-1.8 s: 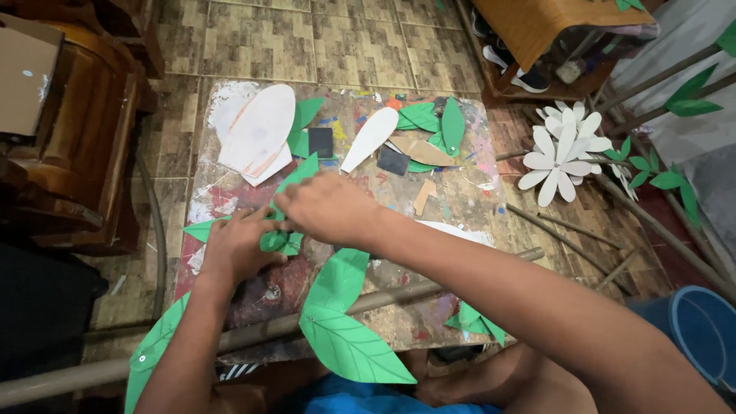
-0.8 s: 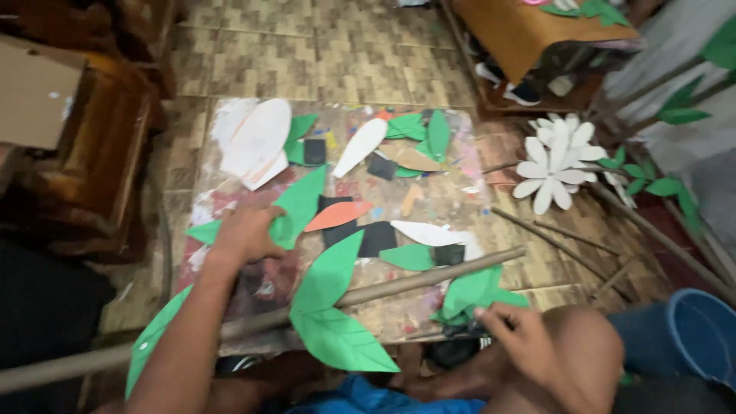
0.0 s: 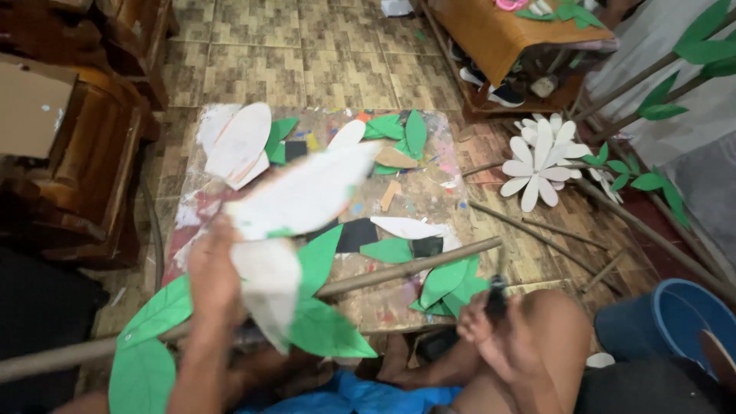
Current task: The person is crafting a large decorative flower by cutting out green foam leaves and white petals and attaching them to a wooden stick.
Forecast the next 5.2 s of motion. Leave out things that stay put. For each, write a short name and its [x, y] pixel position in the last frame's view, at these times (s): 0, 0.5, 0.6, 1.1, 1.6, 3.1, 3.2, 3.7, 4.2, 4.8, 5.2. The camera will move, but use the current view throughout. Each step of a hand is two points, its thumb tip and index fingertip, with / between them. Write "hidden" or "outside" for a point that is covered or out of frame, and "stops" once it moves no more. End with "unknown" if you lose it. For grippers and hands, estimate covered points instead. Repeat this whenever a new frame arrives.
joined pair of green foam leaves with white backs: [282, 224] [399, 292] [406, 293] [422, 320] [431, 316] [411, 313] [404, 314] [361, 307] [350, 307] [347, 306] [354, 308]
black-handled screwdriver: [498, 290] [514, 349] [516, 354] [512, 358] [513, 364] [488, 339] [483, 339] [441, 374] [425, 397] [398, 397] [397, 390]
left hand: [218, 224]/[236, 245] [373, 321]/[366, 291] [379, 327]/[371, 296] [385, 338]/[380, 314] [395, 344]/[387, 323] [406, 364]/[402, 344] [397, 360]/[394, 340] [363, 350]/[359, 333] [352, 349]/[348, 339] [350, 348]/[346, 335] [358, 354]/[354, 341]
right hand: [516, 297]/[485, 299] [546, 300]/[516, 313] [545, 301]/[515, 317] [531, 296]/[509, 317] [509, 301]/[492, 326] [489, 313]/[481, 317] [487, 307]/[482, 310] [427, 392]/[436, 364] [484, 412]/[478, 400] outside/[425, 409] outside/[412, 409]

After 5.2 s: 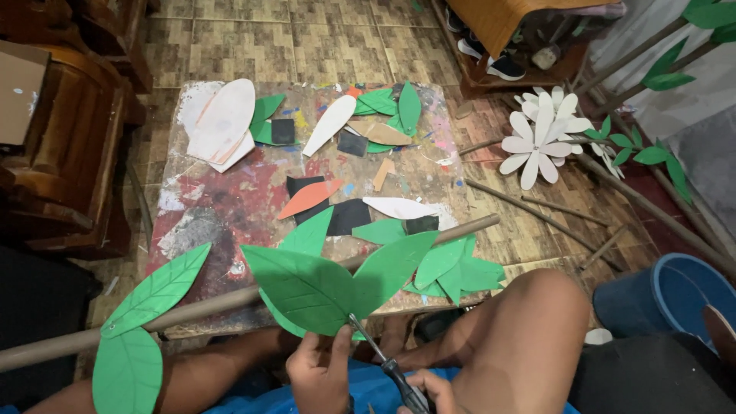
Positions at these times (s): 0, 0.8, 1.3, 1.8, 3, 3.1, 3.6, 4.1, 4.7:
joined pair of green foam leaves with white backs: [342, 290] [337, 286] [333, 289] [329, 297] [384, 285] [415, 301] [360, 251] [369, 255] [378, 259]
black-handled screwdriver: [391, 368] hidden hidden [385, 383] [397, 378] [391, 380] [397, 377] [388, 382] [392, 387]
left hand: [346, 335]/[343, 323] [342, 336]/[339, 321] [335, 335]/[332, 321] [333, 342]/[327, 325] [342, 338]/[343, 314] [342, 344]/[350, 318] [336, 330]/[328, 304] [344, 335]/[332, 309] [343, 337]/[335, 314]

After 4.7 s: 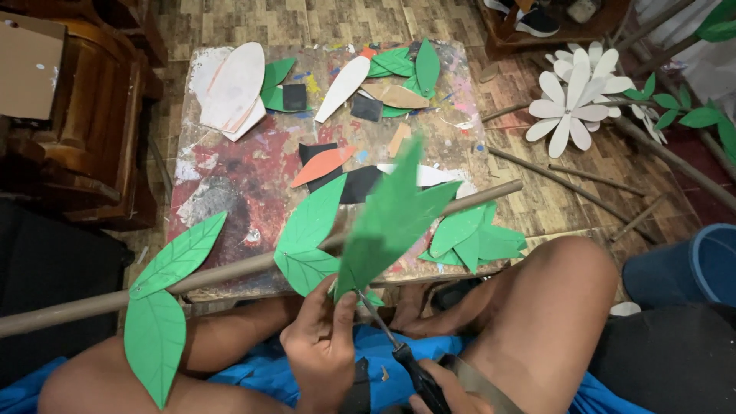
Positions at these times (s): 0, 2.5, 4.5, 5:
joined pair of green foam leaves with white backs: [385, 224] [415, 241] [425, 241] [437, 259]
left hand: [349, 302]/[342, 279] [356, 303]/[350, 287] [356, 307]/[356, 288] [361, 322]/[370, 303]
right hand: [417, 404]/[421, 365] [421, 387]/[435, 370] [432, 362]/[409, 394] [416, 388]/[407, 384]

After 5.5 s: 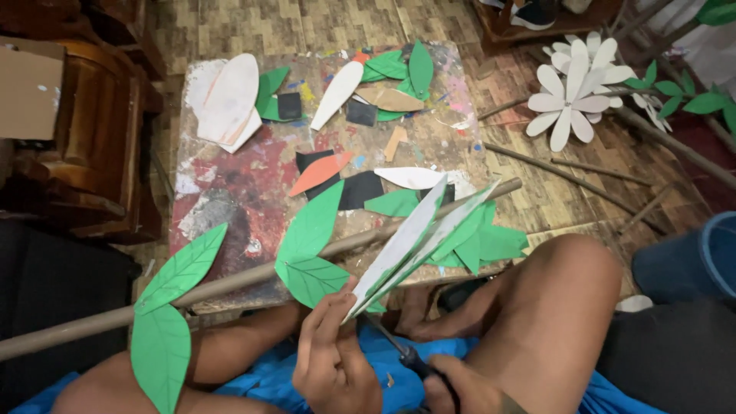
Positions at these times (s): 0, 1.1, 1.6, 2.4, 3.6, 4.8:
joined pair of green foam leaves with white backs: [411, 247] [386, 258] [411, 265] [456, 308] [422, 282] [456, 190]
black-handled screwdriver: [409, 358] [400, 360] [397, 376] [507, 317] [508, 330] [535, 204]
left hand: [354, 316]/[356, 301] [345, 319]/[343, 301] [347, 331]/[349, 310] [421, 393]/[419, 378] [375, 284]/[374, 275] [424, 187]/[420, 188]
right hand: [428, 380]/[426, 365] [419, 381]/[415, 361] [413, 383]/[397, 404] [486, 333]/[487, 335] [468, 331]/[479, 342] [519, 202]/[521, 213]

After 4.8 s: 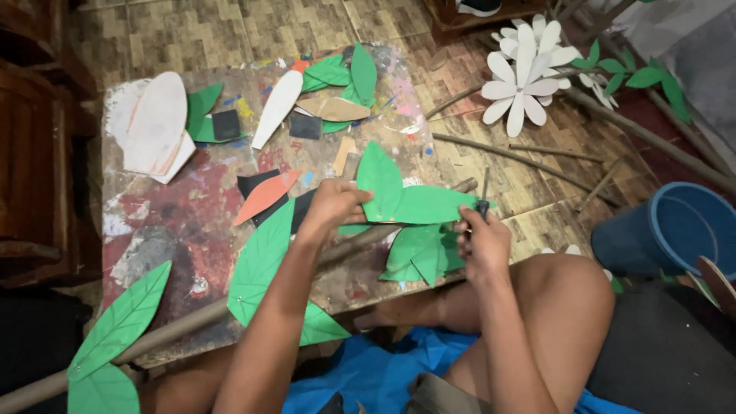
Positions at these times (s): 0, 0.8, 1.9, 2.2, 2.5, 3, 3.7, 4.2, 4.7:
joined pair of green foam leaves with white backs: [403, 198] [401, 213] [397, 214] [400, 217] [405, 216] [509, 152] [591, 217] [591, 226] [588, 220]
black-handled screwdriver: [483, 207] [479, 218] [472, 220] [479, 225] [487, 225] [486, 216] [477, 237] [489, 232] [486, 236]
long wooden stick with green leaves attached: [216, 310] [216, 310] [216, 310] [216, 310] [208, 311] [195, 290] [241, 322] [243, 329] [245, 329]
left hand: [370, 197]/[367, 196] [371, 212]/[363, 211] [368, 217]/[357, 218] [365, 218]/[355, 225] [345, 255]/[342, 240] [349, 199]/[356, 169] [461, 260]/[474, 178] [464, 263]/[489, 195] [465, 263]/[486, 193]
right hand: [468, 206]/[471, 217] [461, 221]/[477, 222] [458, 224]/[473, 224] [467, 225]/[475, 226] [477, 222]/[477, 222] [489, 208]/[489, 208] [506, 215]/[501, 202] [505, 212]/[497, 199] [488, 213]/[481, 201]

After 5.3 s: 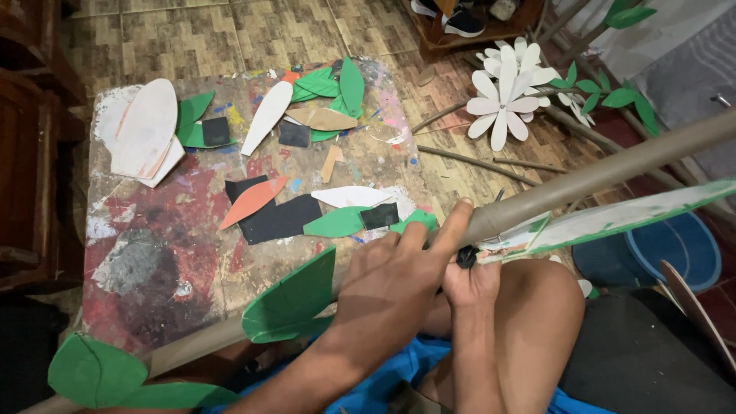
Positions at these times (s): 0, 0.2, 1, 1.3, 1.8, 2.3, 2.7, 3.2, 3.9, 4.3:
joined pair of green foam leaves with white backs: [563, 230] [565, 227] [468, 169] [440, 173] [424, 186] [407, 184] [374, 194] [377, 196] [378, 203] [382, 206]
black-handled screwdriver: [470, 248] [465, 253] [530, 243] [513, 233] [493, 235] [463, 238] [437, 235] [442, 238] [439, 256] [444, 254]
long wooden stick with green leaves attached: [229, 331] [226, 330] [237, 294] [238, 281] [234, 281] [228, 279] stops
left hand: [441, 267]/[464, 202] [442, 267]/[459, 200] [394, 214]/[402, 181] [378, 214]/[386, 186] [373, 217]/[371, 205] [325, 152]/[347, 175] [292, 142]/[353, 162] [305, 146]/[348, 165] [326, 160]/[347, 178] [353, 190]/[353, 194]
right hand: [489, 232]/[478, 219] [484, 232]/[475, 220] [506, 221]/[515, 237] [482, 213]/[493, 230] [469, 218]/[483, 229] [449, 225]/[454, 232] [420, 228]/[428, 233] [424, 227]/[432, 233] [417, 241]/[428, 253] [424, 240]/[432, 251]

